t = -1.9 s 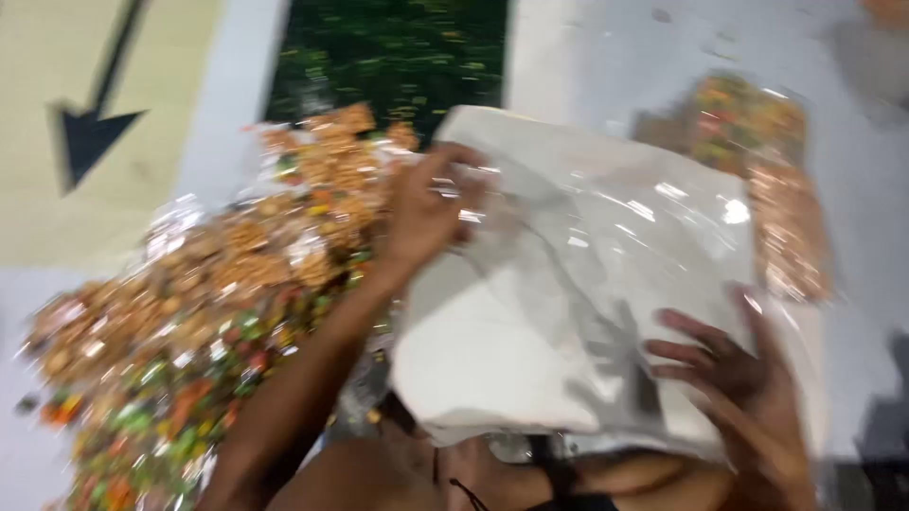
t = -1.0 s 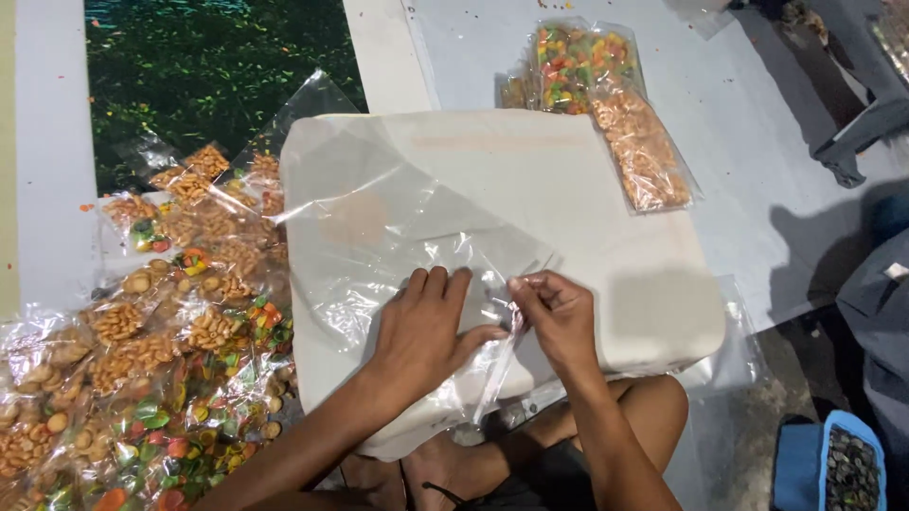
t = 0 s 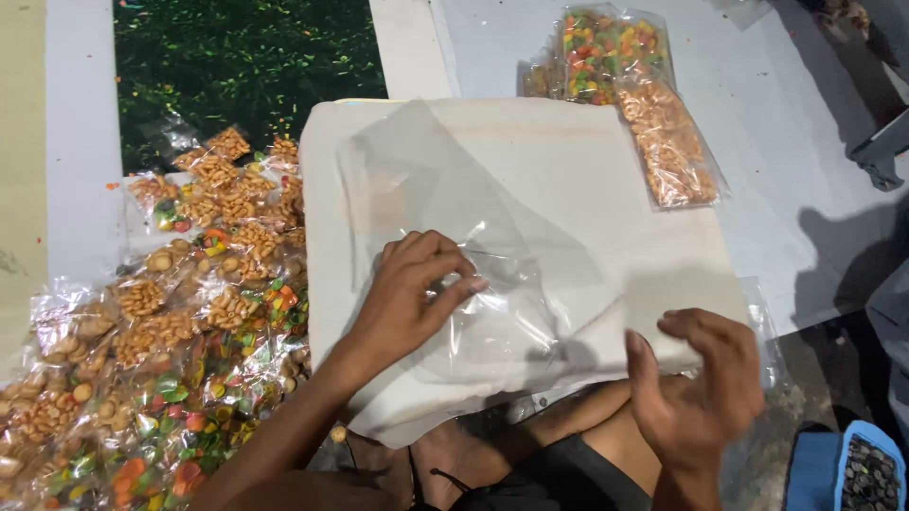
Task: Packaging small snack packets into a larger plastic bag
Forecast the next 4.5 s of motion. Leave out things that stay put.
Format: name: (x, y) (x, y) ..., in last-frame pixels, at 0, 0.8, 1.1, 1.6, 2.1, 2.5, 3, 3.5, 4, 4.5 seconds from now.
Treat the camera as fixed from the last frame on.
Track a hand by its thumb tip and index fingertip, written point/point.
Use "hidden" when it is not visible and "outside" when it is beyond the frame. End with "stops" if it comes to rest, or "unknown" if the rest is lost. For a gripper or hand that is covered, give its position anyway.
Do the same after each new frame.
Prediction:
large clear plastic bag: (454, 248) (420, 262) (392, 261) (352, 268) (338, 225) (371, 190) (393, 269) stops
small orange snack packet: hidden hidden hidden hidden (184, 307) (368, 305) (454, 265) (460, 261) (457, 216) (473, 236)
left hand: (480, 289)/(473, 285) (439, 272)/(400, 207) (428, 270)/(403, 220) (356, 251)/(342, 223) (204, 296)/(198, 295) (348, 264)/(330, 245) (451, 244)/(432, 186) (452, 242)/(454, 232) (450, 246)/(433, 239) (462, 253)/(456, 206)
right hand: (635, 326)/(668, 326) (548, 276)/(569, 310) (521, 310)/(532, 271) (458, 274)/(476, 232) (446, 319)/(430, 216) (433, 322)/(412, 238) (543, 379)/(531, 361) (492, 242)/(487, 231) (480, 256)/(485, 254) (478, 261)/(493, 200)

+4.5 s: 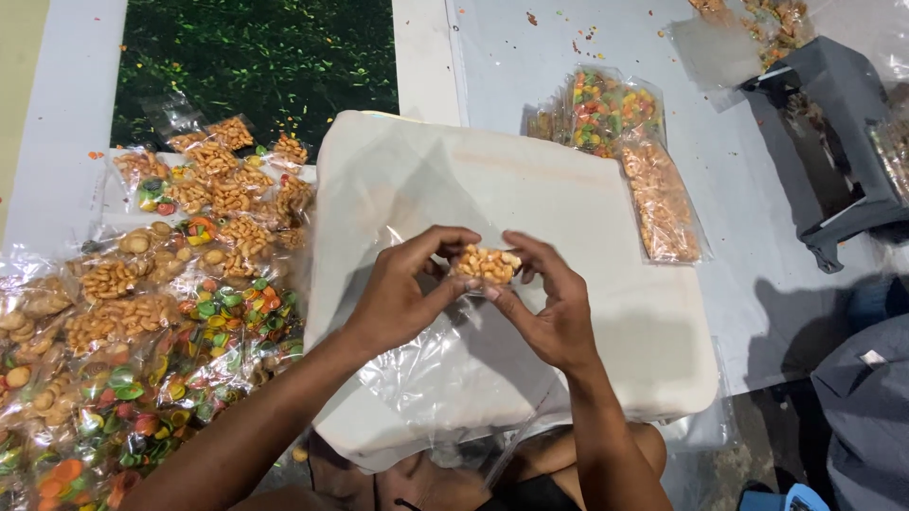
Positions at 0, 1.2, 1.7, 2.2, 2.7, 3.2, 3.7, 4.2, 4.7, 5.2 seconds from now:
large clear plastic bag: (426, 298) (428, 285) (459, 292) (466, 285) (456, 272) (442, 275) (434, 282) (432, 291) (456, 304) (440, 282)
small orange snack packet: (487, 265) (553, 313) (580, 384) (523, 336) (492, 271) (458, 167) (463, 170) (456, 153) (444, 158) (444, 158)
left hand: (475, 280)/(476, 234) (481, 370)/(477, 343) (502, 342)/(502, 344) (484, 504)/(535, 379) (454, 429)/(513, 411) (473, 433)/(524, 418) (478, 436)/(531, 427) (490, 468)/(537, 396) (466, 243)/(460, 179) (242, 117)/(245, 97)
right hand: (488, 290)/(511, 234) (550, 322)/(555, 307) (590, 397)/(589, 384) (529, 394)/(535, 341) (498, 349)/(498, 294) (451, 235)/(462, 185) (454, 240)/(461, 197) (444, 231)/(453, 172) (472, 294)/(463, 233) (549, 358)/(537, 304)

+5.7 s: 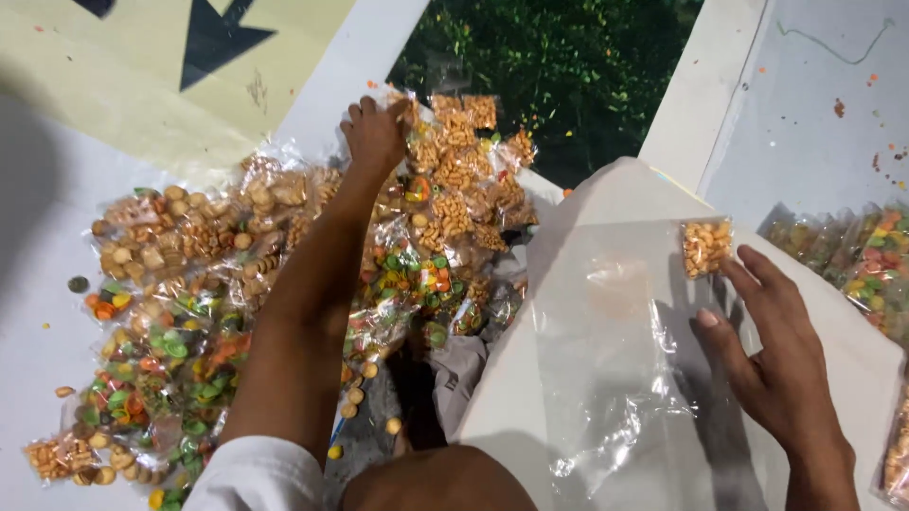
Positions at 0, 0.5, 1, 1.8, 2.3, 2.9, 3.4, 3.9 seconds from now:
large clear plastic bag: (639, 362) (639, 362) (639, 362) (639, 362) (639, 362) (641, 361) (660, 392) (645, 373)
small orange snack packet: (402, 108) (401, 91) (430, 150) (672, 251) (850, 502) outside outside (781, 501)
left hand: (402, 124)/(408, 100) (395, 97)/(399, 91) (430, 173)/(424, 155) (643, 253)/(666, 189) outside/(873, 459) outside/(724, 509) outside outside
right hand: (710, 319)/(722, 264) (719, 376)/(740, 323) (753, 456)/(767, 402) (693, 352)/(719, 293) outside/(870, 492) outside outside outside

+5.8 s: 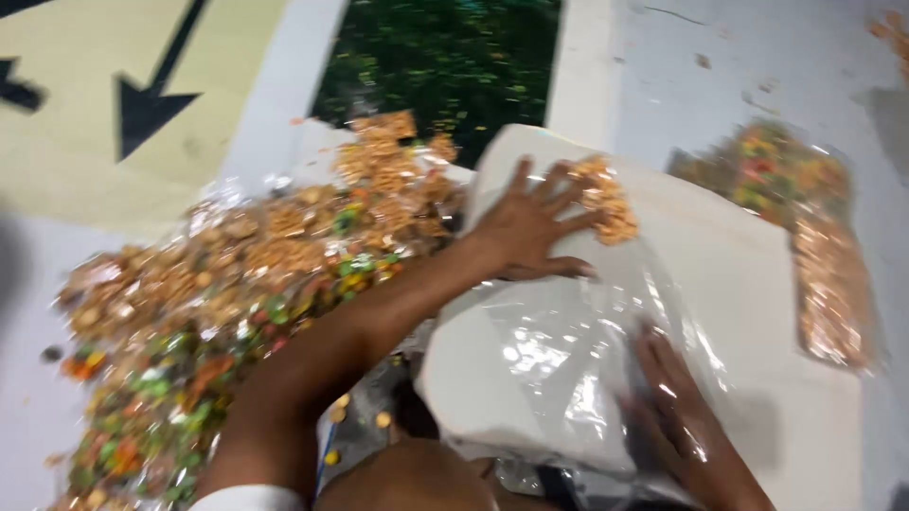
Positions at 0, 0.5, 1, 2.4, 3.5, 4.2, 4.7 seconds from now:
large clear plastic bag: (582, 319) (578, 288) (578, 288) (578, 288) (578, 288) (578, 288) (601, 285)
small orange snack packet: (376, 145) (374, 134) (388, 130) (580, 259) (596, 266) (601, 262) (659, 380)
left hand: (590, 275)/(603, 216) (378, 126)/(373, 110) (377, 130)/(370, 114) (592, 235)/(587, 205) (593, 236)/(617, 232) (600, 280)/(610, 239) (602, 311)/(615, 263)

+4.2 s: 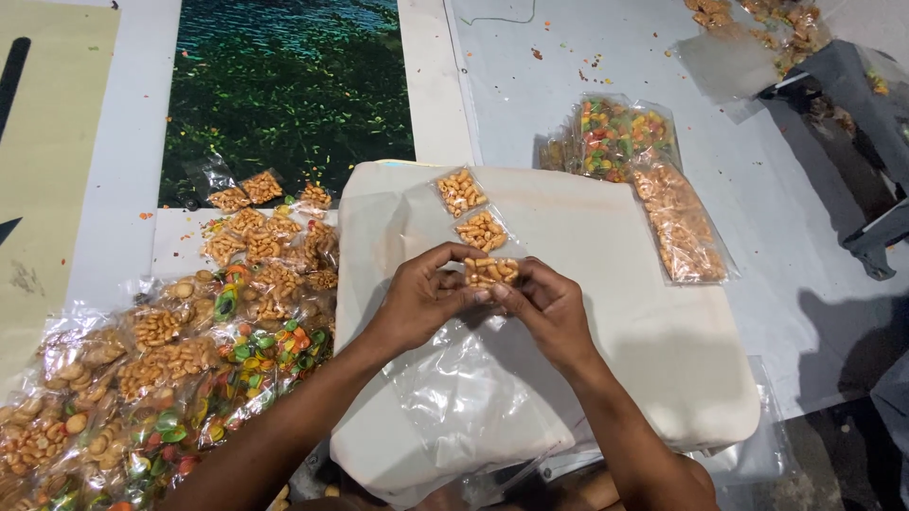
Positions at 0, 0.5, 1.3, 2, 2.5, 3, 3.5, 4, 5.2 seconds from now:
large clear plastic bag: (457, 329) (486, 300) (498, 305) (517, 331) (484, 309) (483, 306) (527, 326) (522, 334) (502, 322)
small orange snack packet: (490, 273) (577, 358) (645, 387) (557, 340) (523, 317) (479, 251) (540, 301) (522, 267) (489, 218)
left hand: (485, 295)/(484, 254) (501, 319)/(500, 270) (535, 361)/(525, 362) (574, 389)/(578, 373) (489, 373)/(479, 279) (489, 375)/(491, 282) (507, 429)/(524, 345) (509, 430)/(524, 342) (492, 311)/(490, 240)
right hand: (493, 288)/(492, 275) (589, 360)/(584, 344) (658, 403)/(683, 385) (579, 380)/(573, 352) (549, 387)/(539, 338) (491, 323)/(484, 275) (546, 378)/(548, 322) (534, 339)/(535, 294) (536, 326)/(543, 270)

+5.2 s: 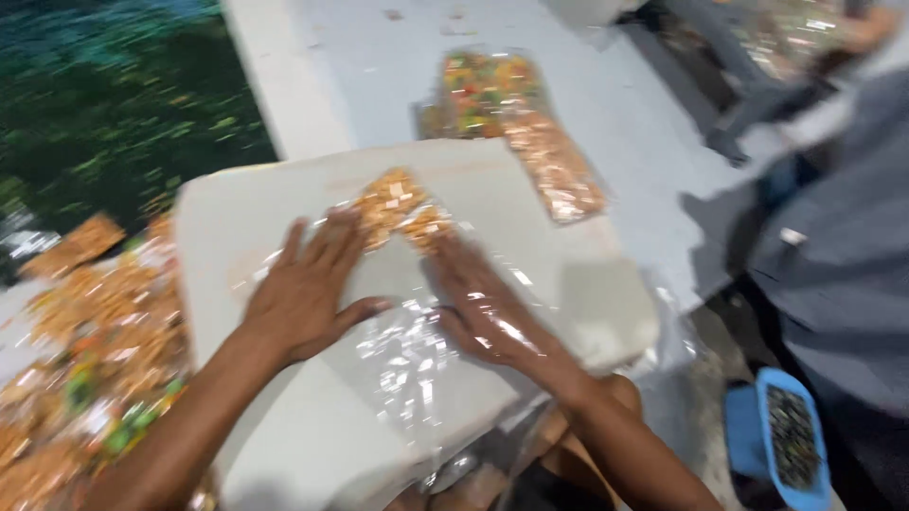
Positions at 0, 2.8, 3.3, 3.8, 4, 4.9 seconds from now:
large clear plastic bag: (405, 312) (419, 295) stops
small orange snack packet: (50, 260) outside (25, 321) (169, 363) (228, 331) (267, 370)
left hand: (387, 306)/(367, 232) outside (133, 258)/(70, 219) (242, 331)/(217, 290) (275, 322)/(267, 287) (296, 328)/(301, 309)

